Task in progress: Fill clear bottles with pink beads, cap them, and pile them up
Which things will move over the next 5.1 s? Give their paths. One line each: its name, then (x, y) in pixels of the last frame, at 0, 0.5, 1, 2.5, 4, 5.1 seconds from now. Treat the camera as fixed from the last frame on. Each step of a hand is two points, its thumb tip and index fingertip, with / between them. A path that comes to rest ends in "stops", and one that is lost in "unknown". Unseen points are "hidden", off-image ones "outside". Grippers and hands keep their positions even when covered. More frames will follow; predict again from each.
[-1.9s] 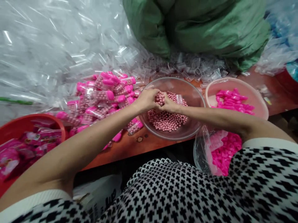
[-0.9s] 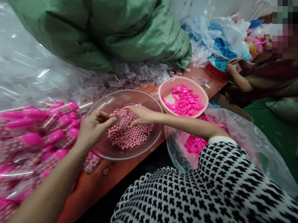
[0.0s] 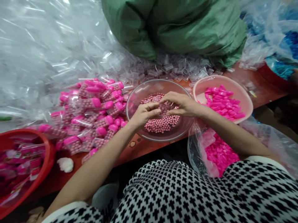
clear plastic bottle: (164, 109) (161, 109) (160, 110) (160, 108) (155, 105) hidden
pink bottle cap: hidden hidden hidden (202, 78) (159, 100) hidden
left hand: (165, 111)/(163, 107) (164, 112)/(163, 107) (165, 111)/(162, 106) (165, 108)/(163, 106) (158, 105)/(159, 104) unknown
right hand: (166, 115)/(159, 106) (163, 114)/(163, 109) (162, 113)/(162, 111) (196, 88)/(194, 88) (156, 113)/(153, 93) (159, 111)/(159, 105)

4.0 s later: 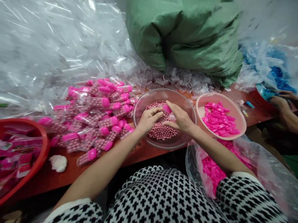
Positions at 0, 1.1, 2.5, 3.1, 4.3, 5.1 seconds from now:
clear plastic bottle: hidden (159, 112) (163, 113) (170, 118) (161, 119) (162, 119)
pink bottle cap: hidden hidden hidden (182, 110) (166, 117) (168, 118)
right hand: (162, 120)/(163, 102) (162, 118)/(162, 113) (202, 106)/(204, 105) (187, 107)/(188, 103) (167, 120)/(163, 117) (174, 114)/(166, 113)

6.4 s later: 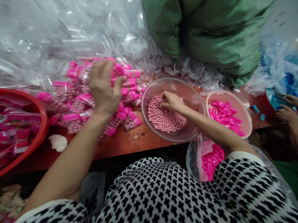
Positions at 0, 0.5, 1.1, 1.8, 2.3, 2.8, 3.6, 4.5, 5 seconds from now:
clear plastic bottle: (161, 100) (172, 105) (175, 107) (175, 105) (174, 107) (170, 111) (170, 106) (170, 110) (170, 113)
pink bottle cap: hidden hidden hidden hidden (191, 99) (175, 109) (175, 101) (175, 108) (175, 111)
left hand: (124, 76)/(116, 64) (176, 105)/(176, 103) (181, 112)/(178, 107) (182, 107)/(175, 103) (181, 109)/(178, 106) (173, 111)/(177, 108) (175, 106)/(174, 100) (173, 111)/(177, 108) (173, 114)/(178, 112)
right hand: (161, 105)/(162, 100) (173, 111)/(174, 102) (174, 113)/(176, 111) (213, 104)/(211, 103) (194, 102)/(196, 100) (175, 113)/(175, 110) (184, 108)/(181, 100) (178, 112)/(172, 106) (177, 116)/(173, 113)

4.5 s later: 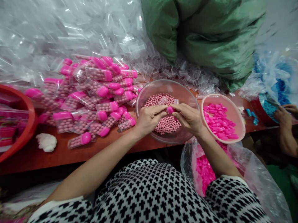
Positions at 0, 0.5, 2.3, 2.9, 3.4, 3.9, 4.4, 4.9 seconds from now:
clear plastic bottle: (165, 111) (165, 115) (81, 67) hidden hidden hidden hidden hidden
pink bottle cap: (170, 110) (170, 113) (87, 59) hidden hidden hidden hidden hidden
clear plastic bottle: hidden hidden (164, 102) (165, 99) (158, 101) (166, 107) (165, 105) (174, 106)
left hand: (168, 112)/(173, 109) (168, 116)/(173, 113) (81, 60)/(81, 56) (157, 103)/(159, 99) (154, 104)/(154, 101) (176, 110)/(170, 106) (175, 108)/(169, 103) (180, 108)/(175, 103)
right hand: (173, 114)/(167, 107) (172, 118)/(168, 114) (166, 103)/(168, 99) (169, 101)/(167, 100) (159, 104)/(158, 98) (198, 99)/(194, 98) (207, 109)/(206, 108) (177, 112)/(177, 104)

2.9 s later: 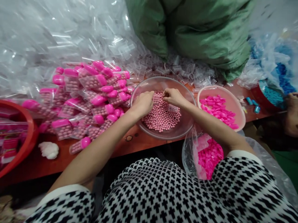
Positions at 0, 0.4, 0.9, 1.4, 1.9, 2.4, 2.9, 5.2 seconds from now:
clear plastic bottle: (161, 97) (154, 99) (161, 104) (159, 102) (168, 102) (160, 103) (157, 108) hidden
pink bottle cap: hidden hidden hidden hidden (176, 102) (170, 97) (161, 106) hidden
left hand: (152, 101)/(154, 97) (149, 102)/(150, 100) (170, 105)/(165, 102) (168, 104)/(163, 99) (172, 103)/(168, 99) (161, 106)/(163, 101) (161, 108)/(164, 105) unknown
right hand: (165, 98)/(162, 97) (155, 102)/(154, 96) (194, 93)/(190, 92) (204, 102)/(204, 101) (172, 108)/(171, 100) (169, 98)/(167, 91) (164, 108)/(159, 106) (173, 102)/(176, 96)

